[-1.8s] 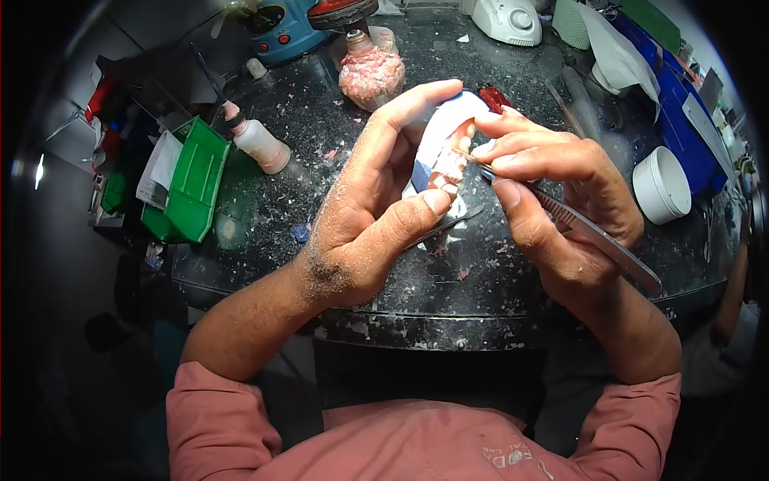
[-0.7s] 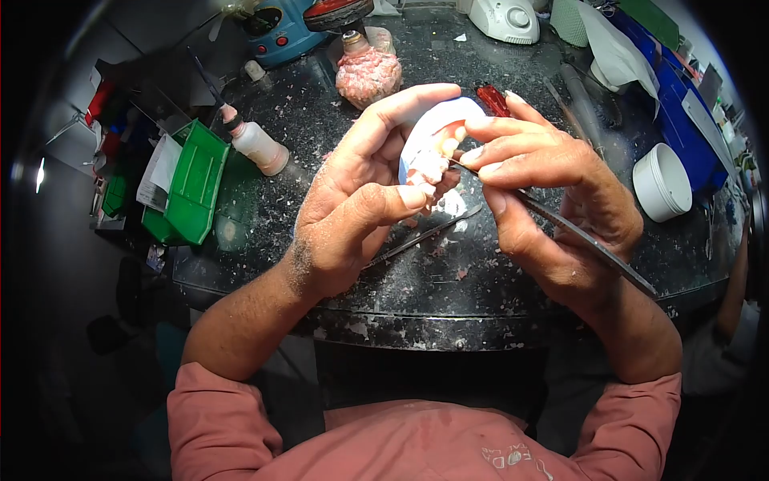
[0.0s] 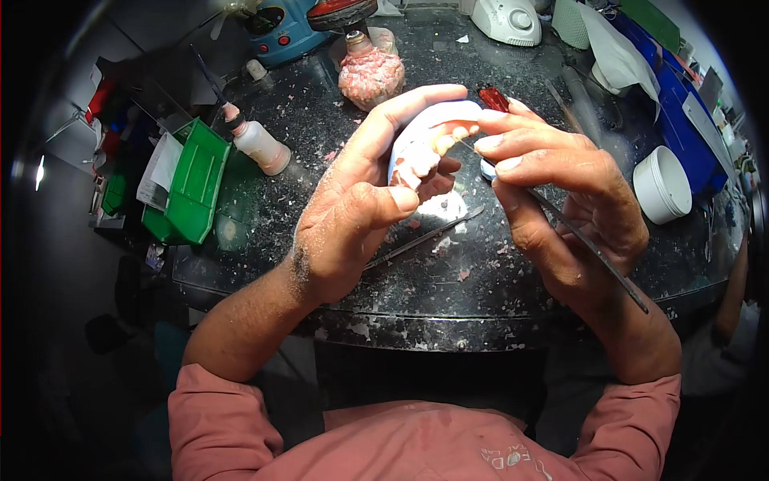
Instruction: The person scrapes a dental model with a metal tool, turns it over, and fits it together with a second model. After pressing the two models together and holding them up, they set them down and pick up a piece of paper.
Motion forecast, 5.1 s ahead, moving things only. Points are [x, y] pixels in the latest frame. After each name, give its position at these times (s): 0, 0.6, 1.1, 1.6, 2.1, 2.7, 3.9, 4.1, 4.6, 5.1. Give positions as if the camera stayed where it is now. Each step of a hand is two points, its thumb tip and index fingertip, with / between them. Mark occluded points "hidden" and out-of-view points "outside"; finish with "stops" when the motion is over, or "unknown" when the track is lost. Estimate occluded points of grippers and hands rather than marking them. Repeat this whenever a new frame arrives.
pink dental model with blue base: [427, 142] [418, 176] [418, 178] [420, 176] [418, 170] [418, 166] [420, 167] [419, 165] [441, 154] [453, 164]
flat-handled metal scalpel: [565, 221] [553, 248] [555, 244] [561, 242] [561, 239] [559, 232] [562, 233] [562, 233] [560, 218] [560, 222]
left hand: [425, 197]/[435, 90] [457, 199]/[456, 127] [455, 197]/[456, 134] [461, 197]/[464, 139] [464, 185]/[464, 136] [458, 179]/[454, 130] [453, 182]/[450, 137] [452, 178]/[449, 136] [444, 168]/[459, 116] [464, 181]/[462, 124]
right hand: [504, 190]/[517, 171] [483, 210]/[492, 198] [490, 215]/[487, 202] [495, 206]/[489, 194] [497, 203]/[497, 188] [506, 197]/[501, 180] [506, 193]/[502, 183] [508, 194]/[504, 184] [518, 177]/[512, 162] [509, 185]/[502, 170]

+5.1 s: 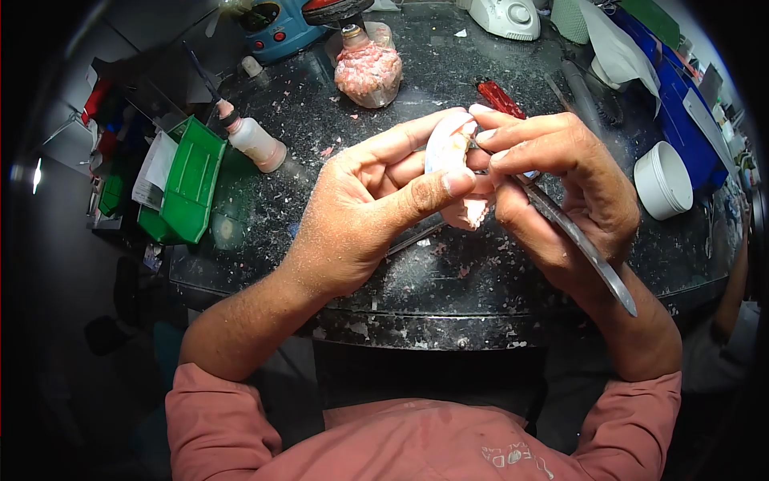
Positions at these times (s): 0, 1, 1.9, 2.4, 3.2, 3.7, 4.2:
pink dental model with blue base: [452, 159] [448, 154] [396, 163] [396, 166] stops
flat-handled metal scalpel: [562, 219] [561, 221] [548, 233] [551, 232] [549, 238] [550, 237] [543, 239]
left hand: [463, 176]/[461, 118] [457, 160]/[466, 121] [348, 86]/[426, 140] [356, 93]/[431, 153] [361, 93]/[429, 158] [366, 95]/[438, 162] [364, 96]/[437, 163]
right hand: [510, 181]/[503, 164] [509, 175]/[509, 163] [494, 207]/[483, 195] [494, 205]/[482, 191] [493, 213]/[480, 203] [492, 206]/[484, 196] [483, 204]/[479, 199]

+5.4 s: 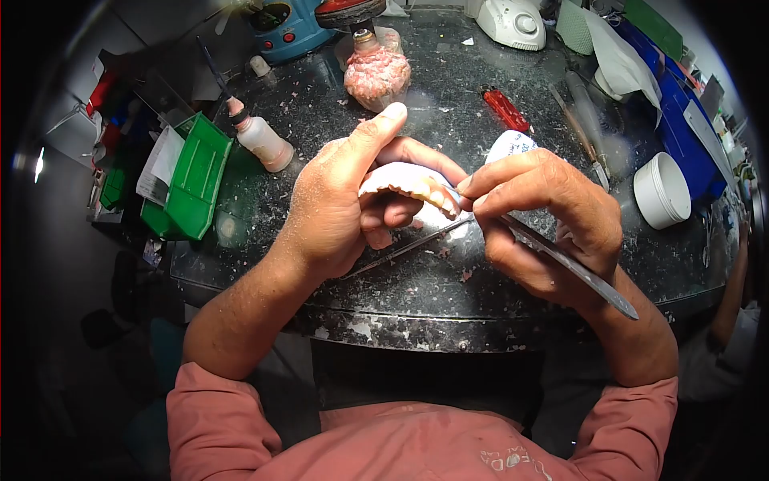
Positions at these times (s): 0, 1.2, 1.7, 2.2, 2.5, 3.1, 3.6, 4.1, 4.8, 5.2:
pink dental model with blue base: [410, 183] [466, 150] [465, 151] [461, 151] [461, 151] [460, 148] [460, 148] [457, 147] stops
flat-handled metal scalpel: [553, 250] [579, 217] [580, 222] [579, 224] [579, 226] [576, 224] [575, 222] [573, 225] [572, 226] [569, 205]
left hand: [384, 103]/[451, 173] [475, 203]/[461, 89] [477, 208]/[447, 88] [476, 211]/[448, 95] [476, 211]/[447, 96] [471, 204]/[444, 96] [460, 196]/[444, 96] [456, 182]/[453, 93] [458, 187]/[452, 101] [462, 183]/[450, 95]
right hand: [494, 214]/[487, 203] [528, 196]/[532, 185] [524, 195]/[528, 182] [518, 196]/[522, 181] [519, 197]/[524, 182] [522, 197]/[523, 181] [522, 197]/[522, 184] [512, 200]/[515, 186] [507, 200]/[510, 189] [505, 196]/[510, 183]

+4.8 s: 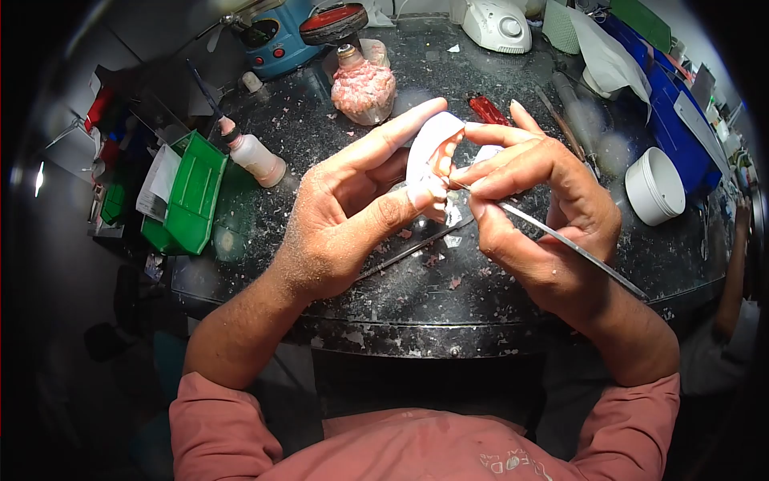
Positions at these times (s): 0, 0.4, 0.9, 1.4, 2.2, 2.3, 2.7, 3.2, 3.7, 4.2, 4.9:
pink dental model with blue base: [433, 160] [431, 156] [429, 154] [434, 155] [435, 157] [436, 157] [431, 153] [409, 182] [398, 185] stops
flat-handled metal scalpel: [552, 231] [548, 209] [544, 201] [546, 211] [550, 216] [549, 216] [554, 218] [564, 170] [540, 224] [539, 224] [523, 231]
left hand: [433, 198]/[430, 113] [436, 195]/[427, 107] [437, 191]/[424, 100] [443, 197]/[423, 99] [445, 199]/[424, 99] [447, 200]/[422, 99] [441, 194]/[422, 100] [435, 191]/[434, 139] [427, 194]/[420, 152] [426, 194]/[420, 153] [430, 202]/[426, 159]
right hand: [486, 208]/[486, 198] [483, 204]/[486, 192] [486, 202]/[484, 190] [487, 199]/[488, 190] [489, 202]/[491, 188] [487, 202]/[489, 189] [493, 200]/[494, 187] [565, 151]/[506, 84] [481, 207]/[477, 188] [475, 212]/[473, 191] [471, 218]/[461, 198]

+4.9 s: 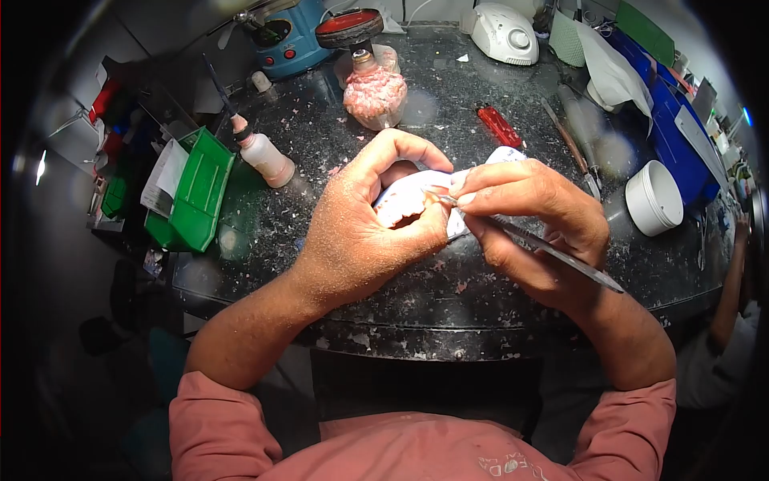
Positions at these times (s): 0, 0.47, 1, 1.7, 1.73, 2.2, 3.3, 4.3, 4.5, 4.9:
pink dental model with blue base: [415, 194] [426, 193] [393, 198] [424, 173] [423, 176] [414, 175] [427, 217] [453, 273] stops
flat-handled metal scalpel: [531, 238] [524, 262] [589, 170] [519, 130] [518, 130] [503, 133] [484, 132] stops
left hand: [443, 208]/[439, 166] [452, 216]/[445, 165] [399, 141]/[450, 152] [434, 208]/[438, 122] [438, 212]/[437, 122] [445, 211]/[394, 119] [473, 276]/[382, 125] [417, 239]/[473, 170] [387, 234]/[467, 172] [406, 234]/[465, 165]
right hand: [482, 224]/[475, 205] [488, 219]/[431, 206] [547, 141]/[524, 154] [539, 142]/[527, 123] [538, 142]/[527, 123] [505, 141]/[492, 114] [509, 240]/[530, 142] [445, 261]/[456, 265] [448, 275]/[459, 268] [434, 272]/[451, 255]

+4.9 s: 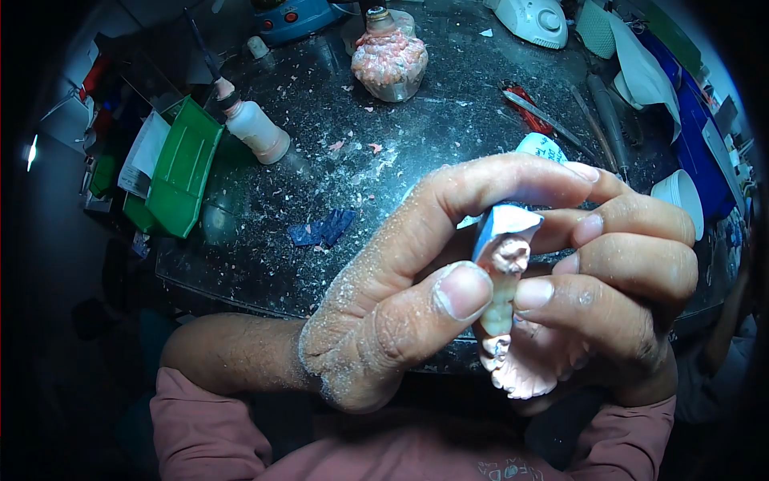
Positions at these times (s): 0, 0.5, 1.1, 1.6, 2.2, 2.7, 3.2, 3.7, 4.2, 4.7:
pink dental model with blue base: [509, 313] [506, 315] [503, 319] [496, 322] [497, 319] [494, 319] [494, 321] [523, 316] [526, 323] [526, 324]
left hand: [484, 284]/[526, 157] [493, 301]/[531, 190] [466, 316]/[527, 200] [463, 356]/[529, 213] [456, 321]/[525, 211] [452, 332]/[524, 211] [456, 347]/[521, 220] [460, 283]/[522, 185] [526, 303]/[516, 199] [523, 309]/[512, 195]
right hand: [472, 296]/[518, 294] [461, 317]/[522, 297] [465, 310]/[514, 335] [461, 322]/[502, 332] [456, 319]/[512, 322] [455, 324]/[493, 328] [462, 330]/[482, 337] [504, 327]/[573, 286] [512, 332]/[581, 285] [529, 322]/[586, 280]

